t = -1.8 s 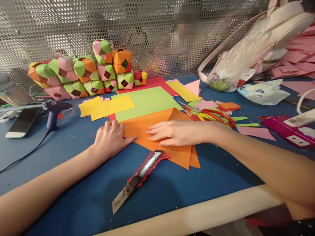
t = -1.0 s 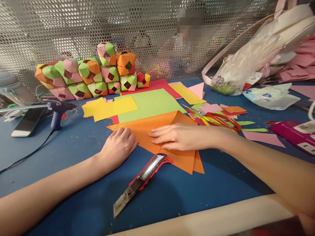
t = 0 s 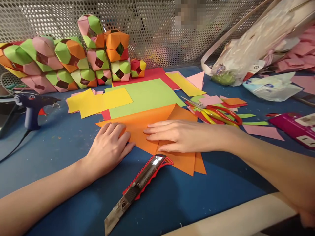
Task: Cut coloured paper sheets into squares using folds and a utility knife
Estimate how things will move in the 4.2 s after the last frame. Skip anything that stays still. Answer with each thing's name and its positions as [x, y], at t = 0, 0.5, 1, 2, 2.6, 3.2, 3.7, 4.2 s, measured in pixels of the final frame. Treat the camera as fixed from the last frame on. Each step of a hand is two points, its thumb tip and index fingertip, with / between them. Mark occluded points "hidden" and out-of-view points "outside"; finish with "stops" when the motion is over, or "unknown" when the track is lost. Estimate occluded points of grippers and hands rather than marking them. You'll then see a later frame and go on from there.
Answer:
orange paper sheet: [150, 131] [150, 132] [154, 133] [151, 132] [152, 131] [159, 140] [159, 138] [157, 131]
left hand: [133, 142]/[128, 138] [133, 142]/[127, 138] [109, 127]/[112, 127] [101, 123]/[105, 127] [122, 138]/[123, 136] [148, 163]/[144, 144] [142, 159]/[142, 141] [139, 156]/[141, 140]
right hand: [160, 148]/[146, 142] [162, 150]/[149, 148] [161, 150]/[146, 146] [163, 149]/[150, 145] [161, 149]/[159, 151] [129, 132]/[118, 132] [117, 133]/[112, 119] [156, 113]/[155, 98]

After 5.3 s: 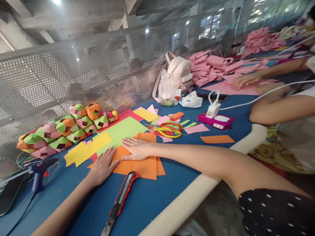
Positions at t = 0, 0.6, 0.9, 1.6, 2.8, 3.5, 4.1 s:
orange paper sheet: [135, 161] [131, 156] [133, 156] [136, 158] [139, 160] [133, 156] [110, 118]
left hand: [116, 161]/[115, 150] [95, 169]/[94, 160] [97, 167]/[96, 160] [96, 168]/[97, 162] [95, 185]/[101, 179] [99, 185]/[104, 182] [106, 171]/[110, 165]
right hand: [121, 160]/[122, 143] [128, 151]/[128, 138] [128, 149]/[130, 140] [130, 149]/[131, 142] [141, 143]/[138, 139] [139, 133]/[140, 135] [133, 131]/[130, 134]

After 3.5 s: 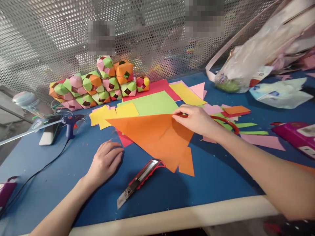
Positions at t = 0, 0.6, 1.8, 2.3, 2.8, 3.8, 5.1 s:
orange paper sheet: [157, 136] [149, 87] [135, 142] [134, 133] [134, 130] [132, 113] [136, 115]
short orange paper strip: [187, 162] [187, 162] [187, 162] [187, 162] [187, 162] [186, 164] [197, 151]
left hand: [121, 154]/[126, 152] [132, 148]/[135, 142] [120, 139]/[126, 126] [122, 131]/[120, 120] [123, 128]/[120, 120] [116, 127]/[115, 128] [118, 129]/[117, 129]
right hand: [175, 114]/[174, 117] [177, 116]/[170, 117] [159, 125]/[152, 117] [160, 123]/[152, 115] [158, 127]/[159, 131] [150, 153]/[139, 142] [198, 157]/[195, 137]

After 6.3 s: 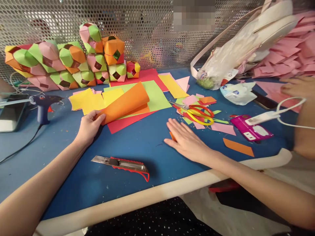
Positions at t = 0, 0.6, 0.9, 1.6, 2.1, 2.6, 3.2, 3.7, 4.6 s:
left hand: [105, 116]/[104, 117] [105, 116]/[104, 117] [104, 112]/[103, 112] [103, 105]/[99, 111] [107, 113]/[107, 114] [107, 114]/[102, 120] [106, 114]/[102, 117] [106, 113]/[104, 110] [106, 115]/[106, 112]
right hand: [162, 142]/[161, 124] [163, 116]/[161, 107] [142, 105]/[142, 97] [146, 104]/[145, 101] [144, 105]/[145, 106] [148, 110]/[154, 115] [148, 111]/[151, 111] [149, 111]/[148, 108] [150, 111]/[148, 112]

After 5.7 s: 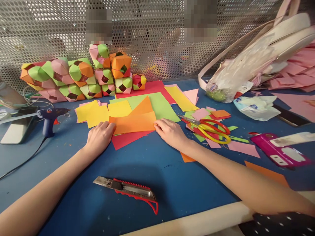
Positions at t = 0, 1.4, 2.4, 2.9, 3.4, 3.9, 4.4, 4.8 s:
orange paper sheet: [133, 123] [132, 122] [132, 124] [133, 124] [136, 122] [136, 120] [137, 126] [138, 128]
red utility knife: [128, 189] [128, 189] [128, 189] [128, 189] [124, 184] [174, 117] [175, 124] [181, 135]
left hand: [112, 129]/[113, 128] [112, 140]/[120, 135] [138, 151]/[137, 140] [115, 131]/[110, 131] [120, 126]/[121, 117] [129, 121]/[123, 115] [124, 118]/[119, 121] [126, 119]/[123, 116]
right hand: [157, 125]/[154, 126] [165, 131]/[156, 121] [136, 156]/[133, 134] [146, 150]/[148, 133] [144, 181]/[132, 183] [182, 123]/[175, 118] [185, 125]/[177, 122] [192, 136]/[182, 133]

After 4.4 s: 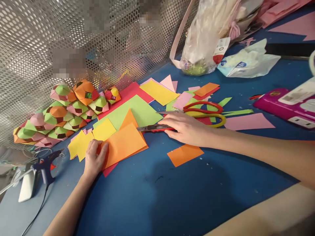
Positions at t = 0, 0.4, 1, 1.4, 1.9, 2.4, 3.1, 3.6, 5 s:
orange paper sheet: [123, 144] [126, 145] [130, 144] stops
red utility knife: [157, 128] [165, 139] [170, 145] [170, 145] [170, 148] [171, 152] [165, 158] [162, 161] [146, 168]
left hand: [106, 144]/[104, 147] [108, 143]/[106, 141] [121, 152]/[127, 142] [121, 152]/[128, 142] [121, 152]/[128, 142] [122, 152]/[128, 142] stops
right hand: [165, 127]/[159, 125] [175, 139]/[166, 137] [185, 146]/[174, 143] [186, 147]/[174, 146] [185, 151]/[173, 148] [187, 158]/[173, 154] [186, 167]/[167, 160] [180, 170]/[161, 163] [160, 175]/[146, 171]

